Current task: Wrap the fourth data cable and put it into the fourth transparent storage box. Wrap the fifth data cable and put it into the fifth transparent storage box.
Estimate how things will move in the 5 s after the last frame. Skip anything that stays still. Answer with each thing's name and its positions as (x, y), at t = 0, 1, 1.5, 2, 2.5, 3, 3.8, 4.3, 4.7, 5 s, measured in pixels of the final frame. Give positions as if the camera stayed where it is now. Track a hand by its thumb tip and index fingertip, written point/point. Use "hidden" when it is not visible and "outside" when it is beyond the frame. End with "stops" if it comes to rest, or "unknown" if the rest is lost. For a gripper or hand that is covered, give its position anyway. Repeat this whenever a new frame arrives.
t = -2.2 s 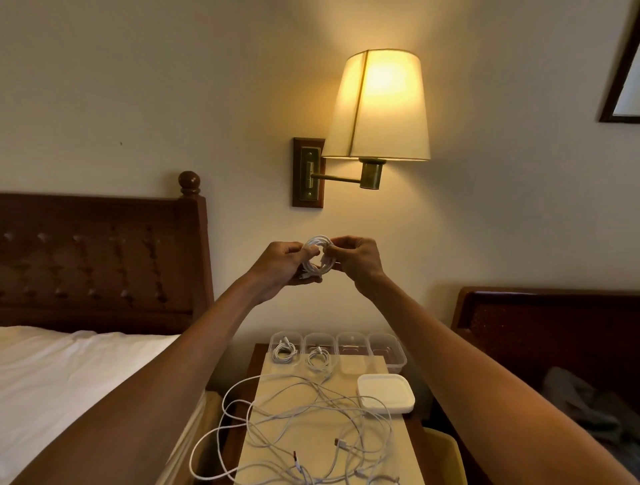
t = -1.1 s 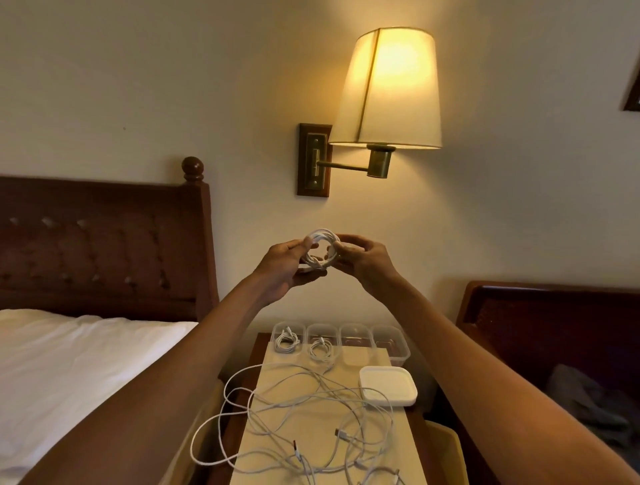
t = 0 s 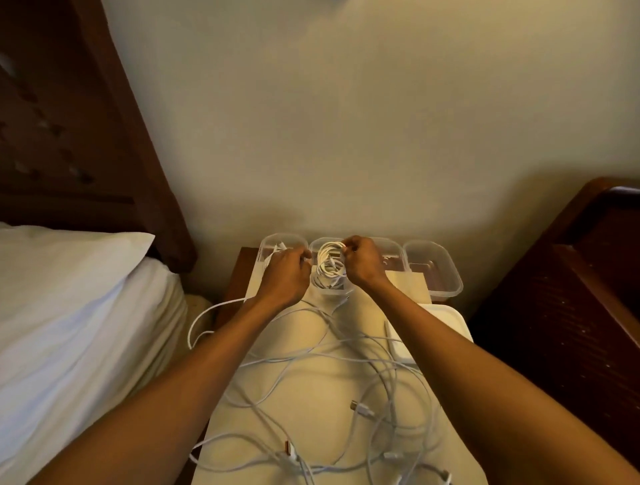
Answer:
white data cable: (331, 260) (322, 267) (321, 271) (329, 272) stops
white data cable: (345, 365) (345, 365) (345, 365) (345, 365) (331, 296) (360, 163) hidden hidden hidden hidden
left hand: (307, 259)/(310, 259) (312, 272)/(309, 255) (309, 274)/(309, 259) (305, 286)/(306, 274) (315, 301)/(319, 282) (346, 139)/(333, 146) unknown
right hand: (346, 249)/(343, 247) (324, 287)/(324, 263) (327, 277)/(325, 270) (329, 296)/(331, 296) (362, 311)/(349, 300) (391, 175)/(394, 198) unknown

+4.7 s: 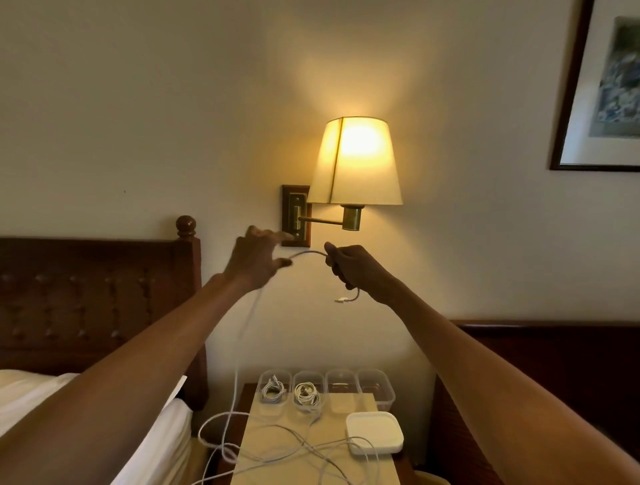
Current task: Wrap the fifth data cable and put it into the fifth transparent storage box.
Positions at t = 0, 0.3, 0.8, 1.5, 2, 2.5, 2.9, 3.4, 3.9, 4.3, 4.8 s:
white data cable: (308, 252) (313, 246) (326, 264) (336, 283) (332, 280) (323, 266) (338, 272) (335, 280) (330, 277) (340, 249) (347, 259)
left hand: (289, 260)/(290, 239) (288, 249)/(294, 248) (311, 285)/(319, 287) (341, 288)/(341, 293) (324, 256)/(325, 252) (301, 281)/(309, 291) (329, 296)/(336, 299) (326, 267)/(327, 267) (300, 255)/(304, 258) (313, 281)/(318, 292) (333, 266)/(336, 265)
right hand: (326, 245)/(327, 270) (332, 240)/(328, 263) (345, 243)/(330, 245) (340, 267)/(331, 275) (337, 267)/(309, 290) (334, 247)/(315, 254) (337, 241)/(331, 247) (333, 269)/(329, 283) (332, 257)/(317, 276) (348, 226)/(327, 231) (350, 227)/(346, 233)

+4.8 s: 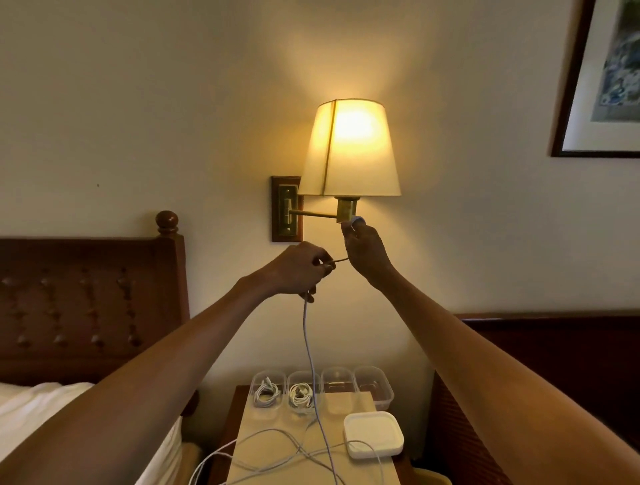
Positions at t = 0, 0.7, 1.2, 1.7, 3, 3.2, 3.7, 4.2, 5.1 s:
white data cable: (344, 257) (337, 282) (343, 238) (351, 268) (361, 234) (353, 260) (355, 279) (342, 284) (349, 278)
left hand: (329, 265)/(332, 263) (311, 237)/(303, 243) (318, 270)/(328, 284) (324, 257)/(327, 258) (327, 272)/(336, 277) (336, 271)/(343, 270) (316, 248)/(319, 246) (317, 220)/(316, 219) (330, 289)/(335, 298)
right hand: (346, 222)/(341, 228) (336, 253)/(317, 282) (350, 208)/(329, 215) (348, 244)/(344, 260) (369, 202)/(349, 213) (359, 229)/(350, 235) (350, 256)/(346, 278) (348, 247)/(337, 278) (348, 252)/(334, 268)

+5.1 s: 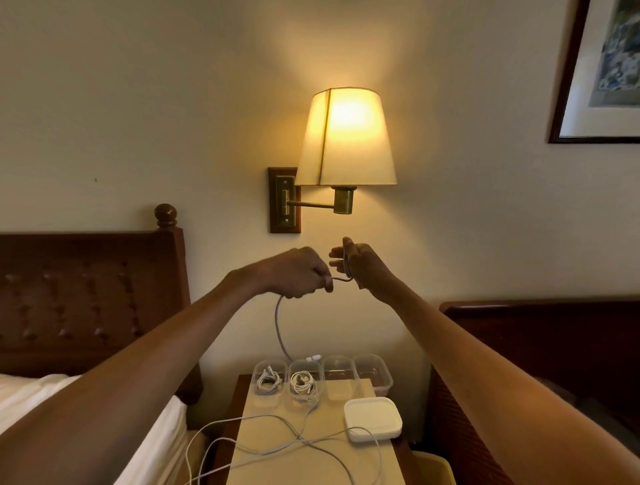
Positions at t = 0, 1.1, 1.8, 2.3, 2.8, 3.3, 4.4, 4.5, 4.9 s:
white data cable: (346, 266) (336, 261) (335, 264) (329, 285) (327, 281) (333, 276) (324, 275) stops
left hand: (327, 276)/(332, 285) (288, 264)/(296, 269) (316, 285)/(317, 287) (317, 267)/(320, 265) (316, 254)/(315, 259) (322, 248)/(320, 255) (310, 252)/(317, 253) (312, 255)/(319, 257) (320, 273)/(317, 248)
right hand: (344, 240)/(331, 256) (341, 233)/(333, 251) (336, 233)/(319, 252) (322, 263)/(314, 287) (332, 238)/(322, 277) (347, 239)/(330, 265) (331, 244)/(331, 247) (333, 243)/(334, 249) (337, 245)/(337, 249)

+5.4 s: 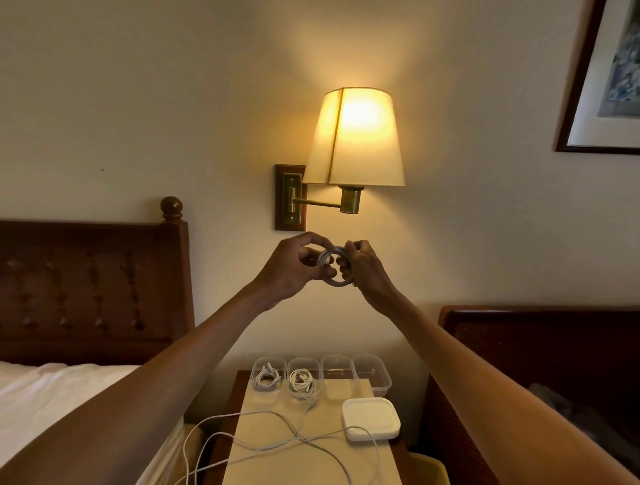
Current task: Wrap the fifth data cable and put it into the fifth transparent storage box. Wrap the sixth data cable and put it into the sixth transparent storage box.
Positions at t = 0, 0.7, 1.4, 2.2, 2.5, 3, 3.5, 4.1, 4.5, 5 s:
white data cable: (335, 266) (326, 274) (322, 301) (343, 357) (337, 361) (331, 379) stops
white data cable: (296, 433) (296, 433) (296, 433) (296, 433) (296, 433) (296, 433) (296, 433) (296, 433) (289, 416) (303, 338)
left hand: (334, 272)/(333, 248) (300, 251)/(299, 249) (313, 292)/(310, 282) (310, 354)/(311, 351) (315, 379)/(314, 372) (319, 396)/(317, 390) (321, 393)/(315, 388) (281, 404)/(276, 408) (285, 420)/(289, 405) (298, 333)/(297, 334)
right hand: (347, 243)/(341, 250) (337, 257)/(335, 259) (331, 290)/(331, 287) (348, 350)/(343, 349) (344, 356)/(338, 356) (333, 372)/(328, 374) (334, 378)/(332, 374) (292, 408)/(297, 408) (295, 425)/(298, 422) (309, 344)/(309, 351)

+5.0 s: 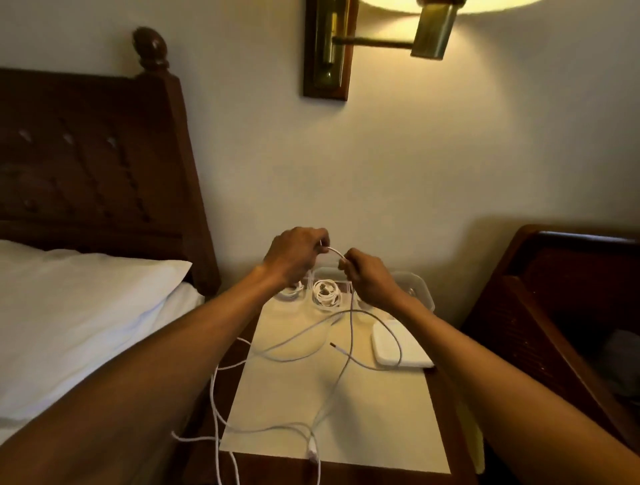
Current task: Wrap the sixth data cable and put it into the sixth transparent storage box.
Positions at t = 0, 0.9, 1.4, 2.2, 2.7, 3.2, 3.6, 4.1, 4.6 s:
white data cable: (335, 251) (369, 134) (368, 129) (425, 100) (413, 86) (404, 181) (393, 153) (364, 112) (376, 118)
left hand: (328, 243)/(326, 244) (344, 138)/(345, 142) (312, 110)/(313, 121) (380, 71)/(386, 92) (323, 100)/(321, 120) (365, 204)/(374, 212) (382, 148)/(385, 161) (333, 66)/(333, 66) (338, 174)/(346, 191)
right hand: (341, 258)/(341, 267) (385, 149)/(378, 156) (412, 156)/(417, 178) (429, 148)/(438, 214) (437, 156)/(443, 192) (441, 82)/(407, 88) (379, 128)/(365, 148) (371, 91)/(317, 146) (393, 45)/(348, 74)

